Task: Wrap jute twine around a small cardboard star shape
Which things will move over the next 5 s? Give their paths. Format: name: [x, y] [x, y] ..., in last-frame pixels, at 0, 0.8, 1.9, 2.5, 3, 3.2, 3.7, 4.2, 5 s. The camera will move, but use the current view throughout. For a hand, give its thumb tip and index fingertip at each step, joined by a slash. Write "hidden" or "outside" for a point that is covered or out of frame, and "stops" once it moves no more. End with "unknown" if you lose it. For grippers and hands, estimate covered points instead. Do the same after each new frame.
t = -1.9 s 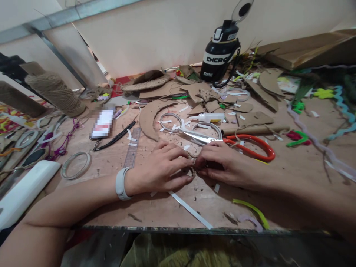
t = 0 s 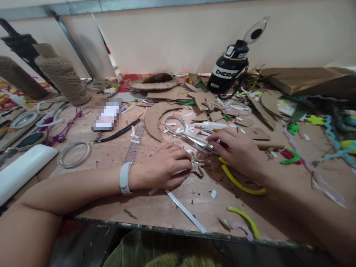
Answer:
right hand: [210, 141]/[206, 142] [199, 168]/[193, 162] [199, 165]/[194, 163] [194, 167]/[193, 162] stops

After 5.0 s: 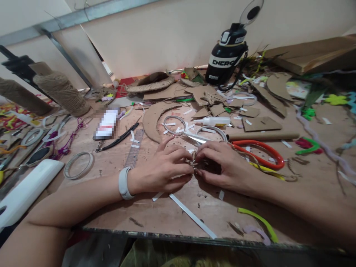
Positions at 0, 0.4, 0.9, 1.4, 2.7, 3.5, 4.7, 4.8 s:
left hand: [190, 177]/[193, 174] [196, 175]/[183, 170] [197, 174]/[182, 170] [195, 173]/[188, 169] [200, 197]/[193, 170] [188, 168]/[189, 156] [194, 176]/[192, 167] [193, 173]/[192, 167]
right hand: [198, 169]/[197, 164] [199, 168]/[198, 164] [199, 168]/[197, 164] [199, 167]/[198, 164] [200, 168]/[198, 165] [200, 167]/[199, 166] [207, 162]/[200, 166] [207, 164]/[200, 167]

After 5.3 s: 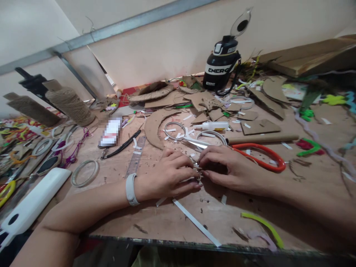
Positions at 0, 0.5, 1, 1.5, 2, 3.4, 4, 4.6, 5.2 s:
small twine-wrapped cardboard star: [198, 172] [196, 169] [194, 169] [194, 170] [193, 170] [194, 168] [193, 165] stops
left hand: [201, 187]/[198, 177] [195, 183]/[193, 179] [200, 186]/[187, 177] [194, 184]/[190, 179] [192, 184]/[189, 180] [193, 180]/[190, 178] [191, 179]/[190, 178] [191, 178]/[191, 177] [197, 182]/[185, 172]
right hand: [204, 171]/[201, 171] [203, 172]/[200, 170] [198, 174]/[200, 170] [198, 173]/[199, 169] [197, 173]/[199, 169] [196, 174]/[199, 168] [198, 169]/[198, 169] [197, 171]/[198, 170] [199, 165]/[198, 169]

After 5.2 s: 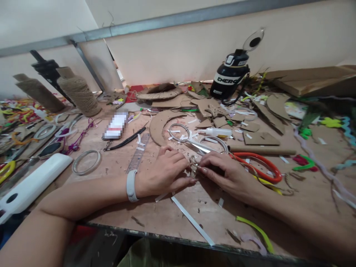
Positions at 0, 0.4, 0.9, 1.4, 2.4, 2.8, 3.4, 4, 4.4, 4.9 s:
small twine-wrapped cardboard star: [193, 167] [196, 166] [200, 169] [199, 175] [200, 171] [200, 172] [202, 173] [199, 172] stops
left hand: [197, 182]/[187, 172] [190, 176]/[188, 174] [193, 176]/[197, 173] [187, 177]/[196, 175] [190, 179]/[195, 178] [191, 179]/[194, 177] [198, 209]/[198, 167] [187, 171]/[191, 165] [192, 173]/[189, 171] [191, 173]/[189, 170]
right hand: [202, 167]/[200, 171] [204, 165]/[202, 170] [204, 164]/[207, 174] [211, 163]/[214, 168] [217, 164]/[214, 164] [217, 182]/[206, 181] [215, 183]/[206, 182] [214, 186]/[200, 179] [212, 185]/[195, 177] [212, 185]/[194, 176]

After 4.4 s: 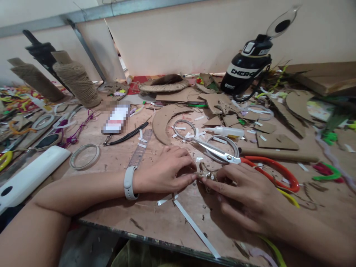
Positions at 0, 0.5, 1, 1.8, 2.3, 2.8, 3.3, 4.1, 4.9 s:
small twine-wrapped cardboard star: [206, 177] [204, 176] [205, 176] [205, 175] [205, 175] [204, 174] [197, 164] [198, 170] [193, 165]
left hand: [197, 177]/[194, 174] [196, 176]/[194, 173] [197, 177]/[196, 171] [197, 178]/[197, 175] [197, 177]/[197, 175] [199, 178]/[198, 174] [189, 162]/[192, 160] [193, 171]/[199, 158] [189, 171]/[194, 161]
right hand: [220, 192]/[201, 182] [219, 191]/[200, 180] [218, 188]/[200, 182] [218, 188]/[201, 181] [218, 188]/[200, 180] [220, 186]/[205, 180] [216, 174]/[202, 165] [210, 183]/[200, 172] [201, 174]/[200, 156]

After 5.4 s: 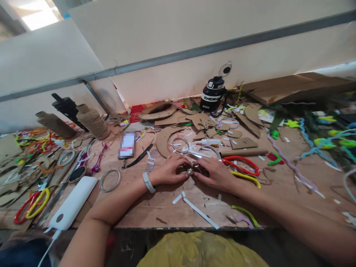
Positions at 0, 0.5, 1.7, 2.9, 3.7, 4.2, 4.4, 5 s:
small twine-wrapped cardboard star: [190, 171] [190, 171] [186, 168] [186, 158] [187, 161] [187, 160] stops
left hand: [190, 176]/[192, 168] [189, 173]/[191, 167] [185, 169]/[189, 162] [185, 160]/[189, 156] [184, 164]/[184, 164] stops
right hand: [194, 171]/[193, 167] [195, 171]/[195, 170] [188, 172]/[188, 168] [188, 165]/[188, 161] [188, 164]/[188, 162] [188, 164]/[188, 162] [189, 164]/[186, 158] [185, 165]/[182, 154]

